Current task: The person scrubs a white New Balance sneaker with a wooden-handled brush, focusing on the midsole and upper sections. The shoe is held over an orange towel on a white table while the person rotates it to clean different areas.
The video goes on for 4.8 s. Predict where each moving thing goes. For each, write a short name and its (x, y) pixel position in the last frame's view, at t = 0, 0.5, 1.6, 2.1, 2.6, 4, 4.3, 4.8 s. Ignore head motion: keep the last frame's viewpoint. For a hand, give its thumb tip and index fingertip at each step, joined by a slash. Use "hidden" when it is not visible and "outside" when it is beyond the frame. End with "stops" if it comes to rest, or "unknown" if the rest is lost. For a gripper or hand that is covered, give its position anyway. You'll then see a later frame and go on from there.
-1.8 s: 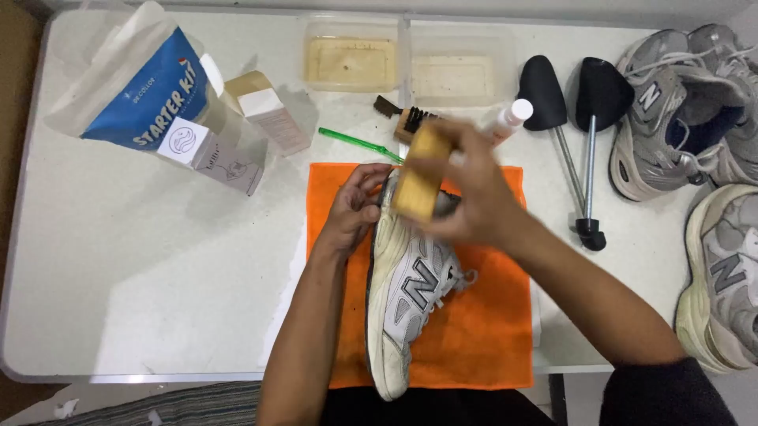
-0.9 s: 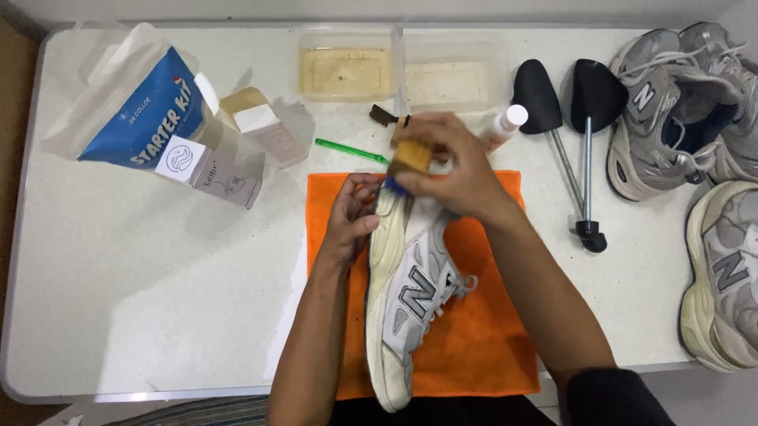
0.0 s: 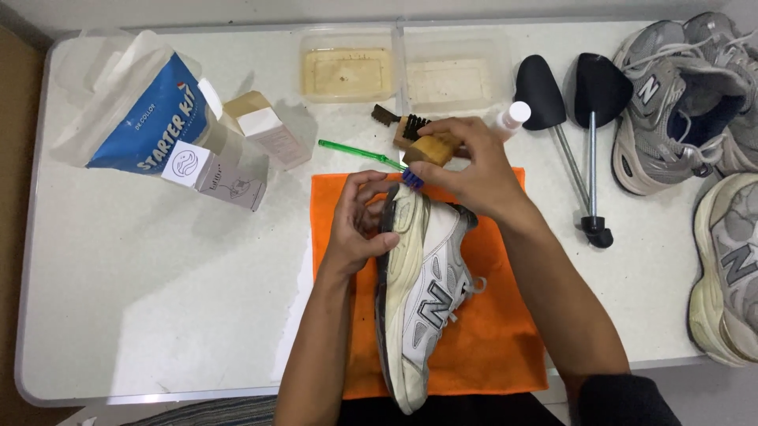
wooden brush with blue bristles: (431, 151) (424, 171) (430, 173) (429, 158) (418, 170) (423, 155) (428, 159) (432, 154)
left hand: (401, 240)/(383, 177) (396, 229)/(380, 176) (383, 228)/(379, 179) (390, 216)/(384, 176) (391, 220)/(386, 178) (382, 216)/(381, 177) stops
right hand: (415, 170)/(421, 130) (412, 186)/(410, 140) (419, 198)/(420, 147) (415, 189)/(423, 137) (407, 204)/(417, 135) (409, 177)/(434, 129) (414, 183)/(440, 134) (422, 174)/(445, 131)

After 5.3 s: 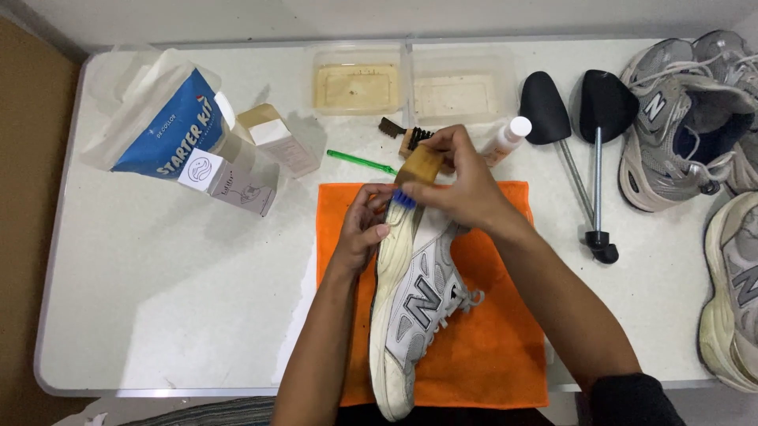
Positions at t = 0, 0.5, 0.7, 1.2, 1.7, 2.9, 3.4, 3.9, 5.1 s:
wooden brush with blue bristles: (419, 172) (426, 164) (412, 198) (429, 171) (428, 200) (424, 198) (420, 180) (391, 240) (407, 207)
left hand: (389, 225)/(390, 189) (389, 224)/(387, 188) (387, 227)/(386, 187) (384, 227)/(387, 188) (387, 227)/(386, 190) (380, 209)/(393, 184) (376, 208)/(392, 188) stops
right hand: (407, 190)/(431, 144) (413, 183)/(440, 147) (396, 243)/(428, 175) (413, 209)/(450, 150) (406, 247)/(446, 166) (405, 247)/(427, 171) (398, 221)/(414, 158) (385, 295)/(366, 238) (392, 248)/(386, 192)

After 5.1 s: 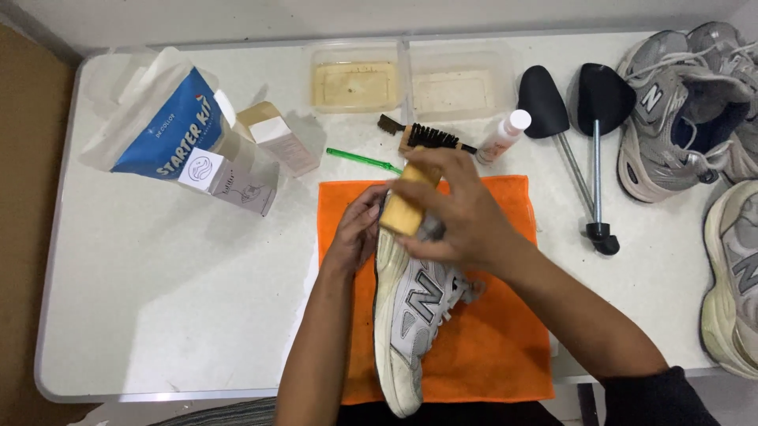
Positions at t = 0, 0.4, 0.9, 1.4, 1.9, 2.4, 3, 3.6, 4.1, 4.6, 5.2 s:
wooden brush with blue bristles: (410, 200) (391, 227) (404, 201) (400, 200) (404, 215) (416, 173) (411, 245) (387, 291) (395, 233) (415, 184) (408, 168)
left hand: (376, 205)/(390, 187) (376, 205)/(395, 187) (376, 205)/(395, 188) (378, 208)/(394, 188) (373, 207)/(390, 187) (377, 205)/(394, 185) (377, 221)/(388, 181) stops
right hand: (396, 242)/(388, 186) (380, 276)/(366, 223) (394, 246)/(384, 197) (387, 247)/(378, 194) (394, 265)/(386, 199) (404, 215)/(413, 132) (402, 289)/(395, 231) (385, 342)/(366, 306) (391, 282)/(377, 239) (399, 220)/(396, 179) (399, 188)/(393, 151)

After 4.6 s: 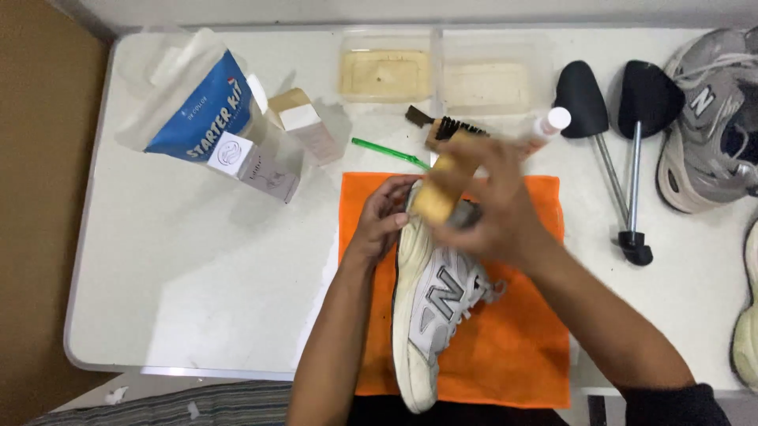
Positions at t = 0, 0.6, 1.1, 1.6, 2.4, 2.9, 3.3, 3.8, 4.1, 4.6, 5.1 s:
white New Balance sneaker: (436, 293) (435, 288) (432, 290) (430, 290) (430, 276) (428, 274) (414, 275) (423, 288) (431, 289) stops
wooden brush with blue bristles: (445, 181) (438, 164) (425, 171) (437, 166) (382, 63) (389, 47) (467, 138) (514, 196) (445, 176) (427, 184) (443, 173)
left hand: (409, 216)/(416, 175) (406, 217)/(415, 180) (403, 218)/(414, 185) (405, 215)/(417, 179) (401, 211)/(415, 175) (400, 210)/(418, 174) (385, 211)/(407, 173) (390, 237)/(404, 180) (403, 235)/(416, 180) (407, 228)/(417, 177) (409, 230)/(417, 178)
right hand: (426, 217)/(427, 175) (427, 184)/(424, 145) (416, 189)/(405, 155) (447, 142)/(439, 109) (365, 81)/(368, 57) (371, 65)/(377, 34) (451, 156)/(464, 112) (493, 214)/(520, 178) (433, 210)/(435, 158) (410, 229)/(403, 188) (425, 212)/(420, 174)

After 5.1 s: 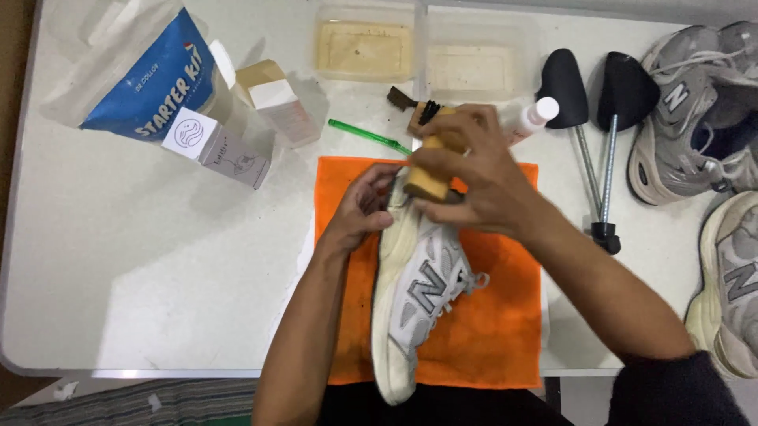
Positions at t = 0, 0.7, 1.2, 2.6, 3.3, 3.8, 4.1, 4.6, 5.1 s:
wooden brush with blue bristles: (435, 164) (420, 178) (436, 226) (442, 200) (446, 178) (431, 179) (428, 179) (448, 173) (437, 158)
left hand: (394, 223)/(402, 167) (389, 216)/(397, 168) (393, 204)/(403, 171) (402, 222)/(407, 175) (403, 221)/(408, 171) (405, 221)/(408, 171) (403, 221)/(405, 172) (413, 216)/(411, 173) (397, 219)/(406, 174)
right hand: (414, 206)/(410, 164) (397, 214)/(393, 170) (405, 265)/(406, 212) (421, 242)/(415, 199) (425, 210)/(425, 174) (410, 215)/(404, 175) (411, 215)/(406, 174) (436, 206)/(417, 173) (418, 197)/(410, 155)

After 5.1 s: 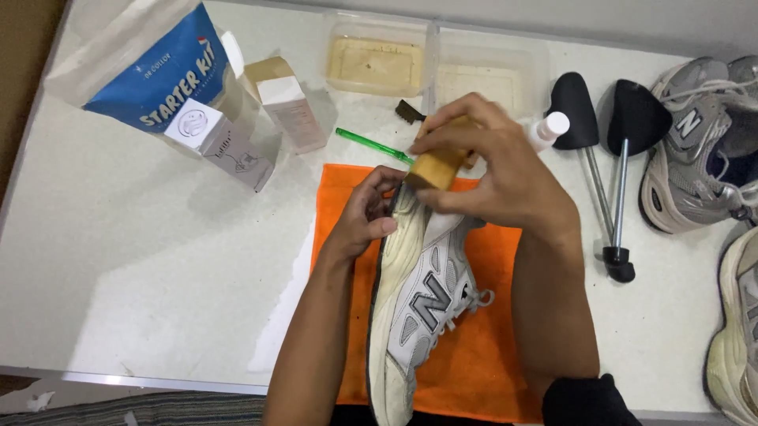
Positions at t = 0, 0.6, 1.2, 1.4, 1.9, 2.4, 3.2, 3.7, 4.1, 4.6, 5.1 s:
white New Balance sneaker: (418, 298) (419, 299) (419, 301) (417, 301) (416, 300) (412, 302) (406, 297) (410, 302) (414, 302) (402, 306) (412, 302)
wooden brush with blue bristles: (441, 157) (426, 182) (434, 160) (435, 162) (429, 172) (428, 199) (416, 214) (421, 200) (432, 181) (396, 243) (408, 196)
left hand: (397, 223)/(409, 181) (399, 222)/(407, 183) (395, 226)/(408, 183) (393, 225)/(406, 182) (397, 223)/(407, 183) (372, 207)/(411, 171) (383, 185)/(406, 173) (389, 188)/(409, 179) (391, 188)/(411, 179) stops
right hand: (420, 197)/(413, 153) (415, 214)/(398, 174) (417, 183)/(411, 145) (418, 190)/(412, 150) (404, 212)/(398, 166) (414, 249)/(396, 204) (407, 268)/(387, 223) (396, 232)/(393, 189) (403, 220)/(403, 183) (376, 285)/(358, 254) (387, 236)/(377, 196)

